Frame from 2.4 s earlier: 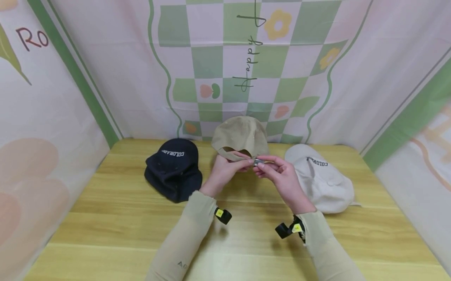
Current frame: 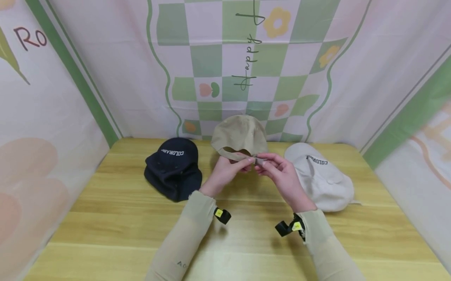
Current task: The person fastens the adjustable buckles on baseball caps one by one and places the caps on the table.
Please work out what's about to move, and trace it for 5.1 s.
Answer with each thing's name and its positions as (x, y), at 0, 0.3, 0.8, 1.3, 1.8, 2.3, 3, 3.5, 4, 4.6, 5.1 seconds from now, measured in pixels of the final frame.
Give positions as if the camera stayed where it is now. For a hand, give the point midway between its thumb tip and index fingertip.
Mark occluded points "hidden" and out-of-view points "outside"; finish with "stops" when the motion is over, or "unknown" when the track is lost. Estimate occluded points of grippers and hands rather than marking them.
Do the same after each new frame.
left hand: (263, 159) (264, 160) (252, 153) (247, 148) stops
right hand: (269, 159) (270, 162) (273, 161) (275, 160) (279, 160) (282, 161) (280, 162) (271, 162) (272, 164) (279, 163) (280, 164)

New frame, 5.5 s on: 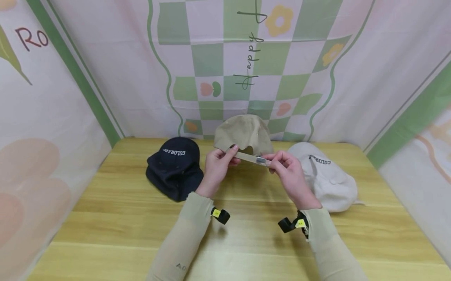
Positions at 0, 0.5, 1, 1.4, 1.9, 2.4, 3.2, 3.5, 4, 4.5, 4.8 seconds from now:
right hand: (280, 164) (280, 163) (268, 164) (267, 164) (272, 161) (271, 161) (260, 168) (263, 162) (268, 159) stops

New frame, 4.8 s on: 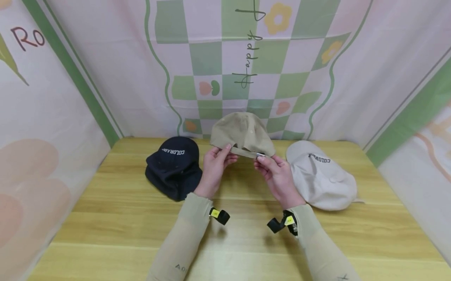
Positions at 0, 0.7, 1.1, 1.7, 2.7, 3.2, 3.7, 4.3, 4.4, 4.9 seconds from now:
khaki baseball cap: (242, 134) (242, 134) (243, 134) (244, 137) (246, 141) (248, 146) (252, 149) (254, 153) stops
left hand: (241, 146) (241, 145) (242, 146) (232, 139) (227, 137) (228, 140) (237, 144) stops
right hand: (269, 157) (270, 155) (276, 151) (278, 151) (283, 150) (292, 151) (293, 142) (290, 147) stops

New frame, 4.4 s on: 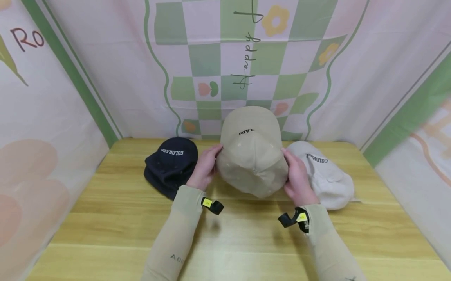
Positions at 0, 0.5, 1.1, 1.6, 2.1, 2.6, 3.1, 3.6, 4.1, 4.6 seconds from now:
khaki baseball cap: (252, 153) (254, 155) (259, 159) (261, 161) (262, 167) (264, 171) (269, 172) (272, 171) stops
white baseball cap: (321, 176) (321, 176) (321, 176) (321, 176) (321, 176) (325, 173) (327, 172) (333, 171) stops
left hand: (234, 146) (233, 145) (239, 150) (241, 151) (244, 158) (247, 163) (252, 164) (256, 164) stops
right hand: (288, 148) (290, 150) (298, 149) (300, 151) (298, 154) (299, 158) (300, 162) (304, 160) stops

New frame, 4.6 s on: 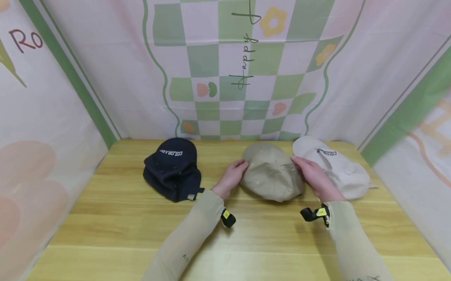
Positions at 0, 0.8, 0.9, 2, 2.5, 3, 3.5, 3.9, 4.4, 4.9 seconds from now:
left hand: (256, 161) (247, 146) (245, 144) (229, 128) (216, 122) (198, 122) (178, 123) (164, 127) (150, 133) (148, 141)
right hand: (301, 156) (300, 147) (300, 144) (285, 138) (279, 136) (270, 140) (258, 147) (248, 152) (236, 157) (224, 165)

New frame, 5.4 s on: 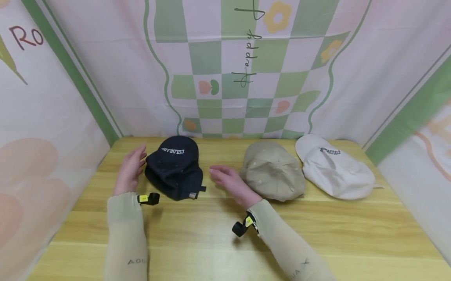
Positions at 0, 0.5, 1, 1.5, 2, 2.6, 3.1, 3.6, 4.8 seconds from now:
navy baseball cap: (174, 167) (174, 167) (177, 168) (181, 169) (182, 170) (186, 170) (187, 167) (190, 161) (205, 158)
left hand: (153, 145) (154, 148) (156, 151) (164, 154) (167, 158) (171, 162) (174, 155) (177, 148) (196, 156)
right hand: (219, 169) (214, 168) (215, 167) (215, 167) (216, 167) (215, 170) (215, 170) (218, 164) (234, 156)

